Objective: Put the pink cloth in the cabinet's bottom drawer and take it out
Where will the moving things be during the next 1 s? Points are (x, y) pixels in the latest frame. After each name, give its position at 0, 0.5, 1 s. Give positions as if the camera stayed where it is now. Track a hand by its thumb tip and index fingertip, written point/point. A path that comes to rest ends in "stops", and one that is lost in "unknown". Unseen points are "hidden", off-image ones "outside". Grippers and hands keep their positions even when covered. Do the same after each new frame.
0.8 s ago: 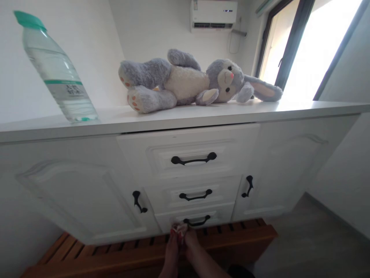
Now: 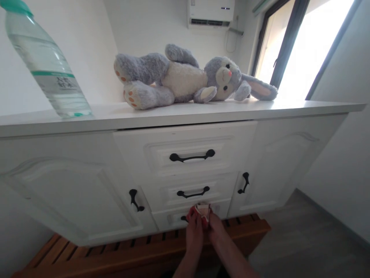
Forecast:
pink and red cloth: (201, 213) (197, 227) (186, 224)
left hand: (198, 214)/(199, 212) (195, 224)/(197, 229) (176, 228)/(177, 222)
right hand: (200, 207)/(198, 210) (195, 225)/(194, 226) (188, 218)/(183, 218)

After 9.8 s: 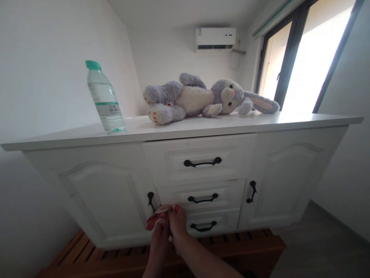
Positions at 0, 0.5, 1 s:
pink and red cloth: (160, 218) (186, 198) (218, 208)
left hand: (168, 218)/(169, 223) (199, 202)/(200, 201) (219, 211)/(224, 215)

